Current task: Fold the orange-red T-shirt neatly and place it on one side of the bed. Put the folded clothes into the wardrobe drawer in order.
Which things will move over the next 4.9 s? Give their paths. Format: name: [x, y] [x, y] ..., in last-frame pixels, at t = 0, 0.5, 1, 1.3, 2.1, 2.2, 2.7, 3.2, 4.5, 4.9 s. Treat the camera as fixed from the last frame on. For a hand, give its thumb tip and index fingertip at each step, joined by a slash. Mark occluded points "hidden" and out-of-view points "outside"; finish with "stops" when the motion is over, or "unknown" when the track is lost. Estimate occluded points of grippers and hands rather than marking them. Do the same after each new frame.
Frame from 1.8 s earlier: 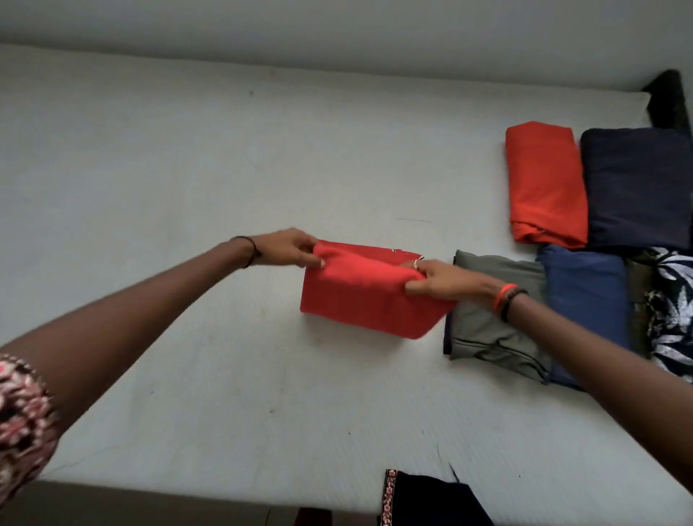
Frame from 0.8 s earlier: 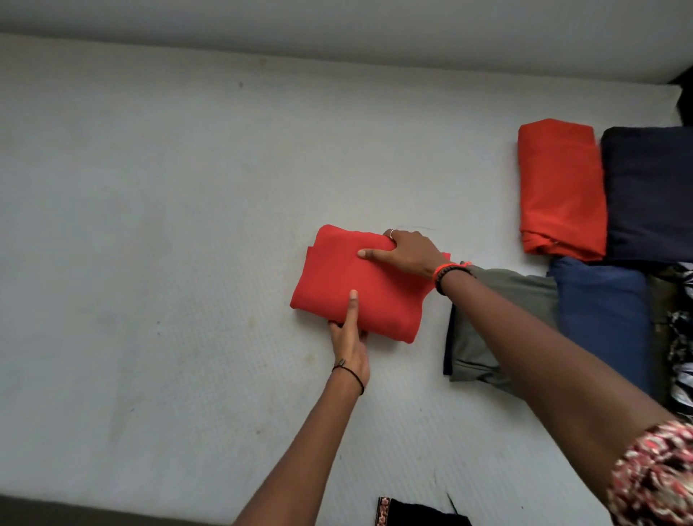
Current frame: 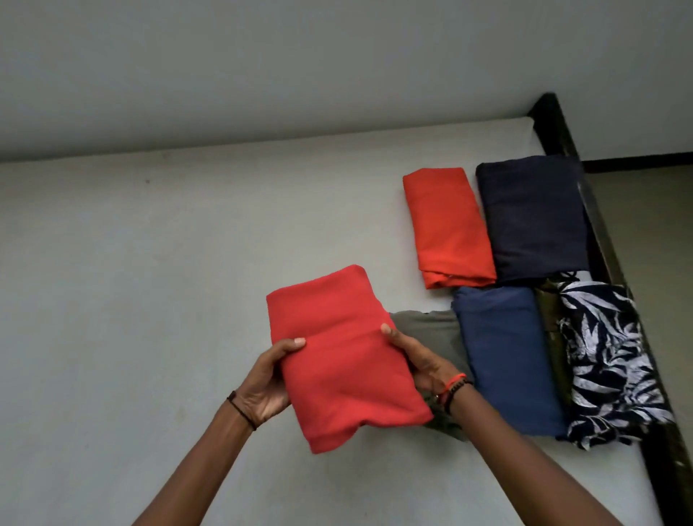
orange-red T-shirt: [344, 358] [460, 215] [457, 216] [459, 217] [463, 221] [463, 221] [463, 221] [463, 221] [463, 221] hidden
olive-green folded garment: [433, 347] [433, 347] [433, 347] [433, 347] [418, 366] [418, 365] [412, 383] [476, 416] hidden hidden
left hand: [316, 344]/[326, 332] [435, 204]/[438, 205] [438, 214]/[410, 206] [439, 210]/[408, 209] [417, 357]/[404, 359] [420, 355]/[407, 355] [416, 379]/[397, 361] [484, 419]/[477, 413] unknown
right hand: [379, 341]/[354, 347] [486, 203]/[472, 205] [476, 211]/[480, 196] [477, 212]/[484, 208] [433, 359]/[459, 346] [433, 358]/[459, 347] [441, 366]/[421, 375] [557, 432]/[476, 385] unknown

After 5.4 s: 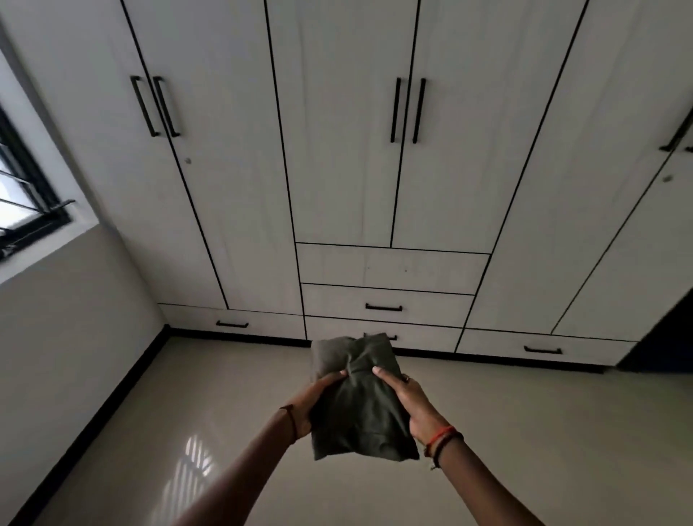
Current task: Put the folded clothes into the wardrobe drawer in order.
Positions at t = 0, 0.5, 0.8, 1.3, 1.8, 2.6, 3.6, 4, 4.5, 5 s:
olive-green folded garment: [361, 399] [382, 337] [384, 331] [374, 333] [358, 339] [348, 330] [342, 341] [344, 353] [347, 361] [355, 349]
white wardrobe drawer: [384, 306] [384, 306] [384, 306] [384, 306] [383, 308] [395, 327] [390, 348] [390, 356] stops
left hand: [353, 377]/[350, 385] [377, 294]/[377, 307] [380, 286]/[376, 299] [374, 287]/[367, 306] [353, 306]/[352, 312] [343, 295]/[339, 306] [336, 311]/[335, 319] [338, 322]/[338, 330] [342, 330]/[340, 339] [346, 304]/[347, 321]
right hand: [369, 373]/[371, 380] [389, 297]/[390, 310] [403, 287]/[394, 301] [403, 309]/[399, 312] [386, 308]/[385, 310] [386, 341]/[384, 339] [382, 393]/[380, 387] [384, 422]/[383, 406] [378, 407]/[379, 413] [370, 332]/[359, 335]

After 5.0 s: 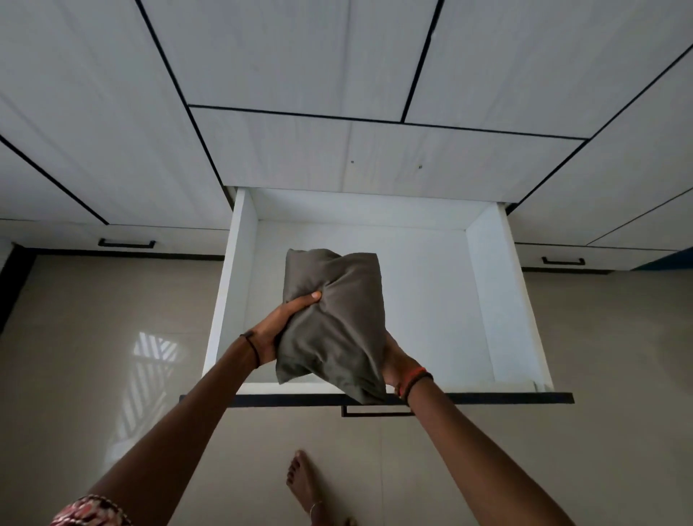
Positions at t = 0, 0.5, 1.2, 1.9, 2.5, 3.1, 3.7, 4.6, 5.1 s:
olive-green folded garment: [332, 320] [325, 306] [294, 253] [285, 240] stops
left hand: [321, 301]/[320, 304] [314, 284]/[307, 282] [275, 243]/[263, 234] [275, 243]/[263, 238] [107, 353]/[108, 353] outside outside outside outside
right hand: [366, 320]/[346, 328] [338, 284]/[333, 289] [307, 251]/[309, 239] [298, 253]/[309, 252] [179, 344]/[182, 333] outside outside outside outside

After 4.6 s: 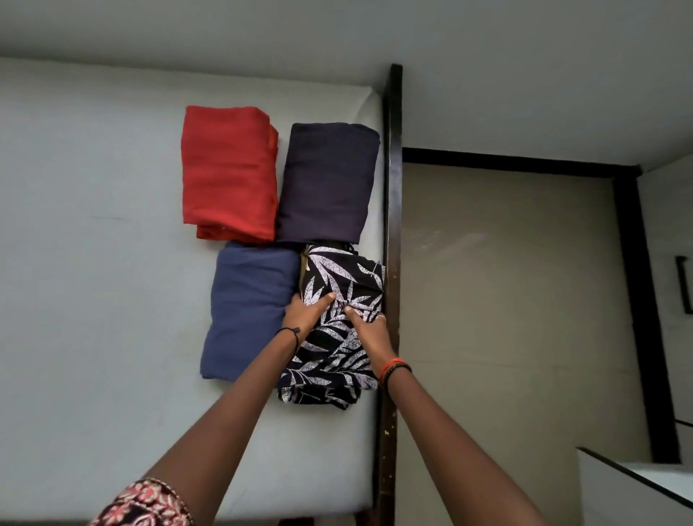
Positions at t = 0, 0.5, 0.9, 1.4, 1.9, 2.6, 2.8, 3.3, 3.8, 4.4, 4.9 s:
black-and-white leaf-print garment: [337, 328] [329, 326] [340, 345] [425, 393] outside outside outside outside outside outside outside
left hand: [337, 292]/[313, 295] [327, 292]/[319, 290] [308, 287]/[335, 313] [394, 318]/[421, 332] outside outside outside outside outside outside outside
right hand: [347, 306]/[374, 312] [336, 313]/[337, 312] [347, 333]/[346, 335] [451, 391]/[428, 368] outside/[677, 523] unknown

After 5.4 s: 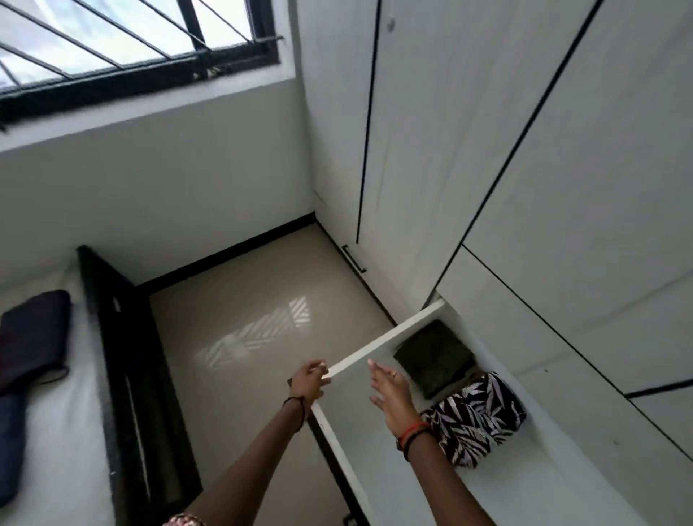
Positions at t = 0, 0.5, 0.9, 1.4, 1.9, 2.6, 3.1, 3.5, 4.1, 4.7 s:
blue folded garment: [10, 447] [10, 447] [10, 447] [10, 447] [10, 447] outside outside outside [4, 432] [171, 464]
left hand: [323, 369]/[327, 366] [101, 462]/[111, 458] outside outside outside outside outside outside outside [119, 459]/[145, 447]
right hand: [368, 364]/[370, 368] [184, 437]/[194, 439] [8, 525]/[34, 520] outside outside outside outside outside outside/[7, 419] [165, 451]/[179, 443]

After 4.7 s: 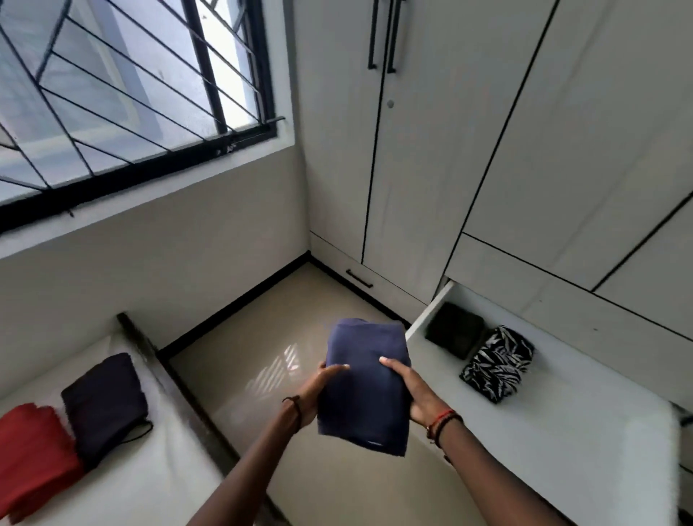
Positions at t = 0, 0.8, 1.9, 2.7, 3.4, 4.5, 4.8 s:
blue folded garment: [366, 385] [556, 414] [551, 400] [550, 392] [550, 392] hidden hidden
left hand: [354, 370]/[357, 368] [554, 395]/[533, 393] [530, 404]/[523, 387] [524, 385]/[508, 370] [381, 403]/[363, 400] [120, 503]/[143, 502] [100, 460]/[127, 456]
right hand: [377, 360]/[371, 366] [569, 399]/[557, 408] [559, 411]/[570, 414] [554, 399]/[562, 401] [424, 400]/[422, 383] [192, 451]/[195, 439] [149, 422]/[152, 412]

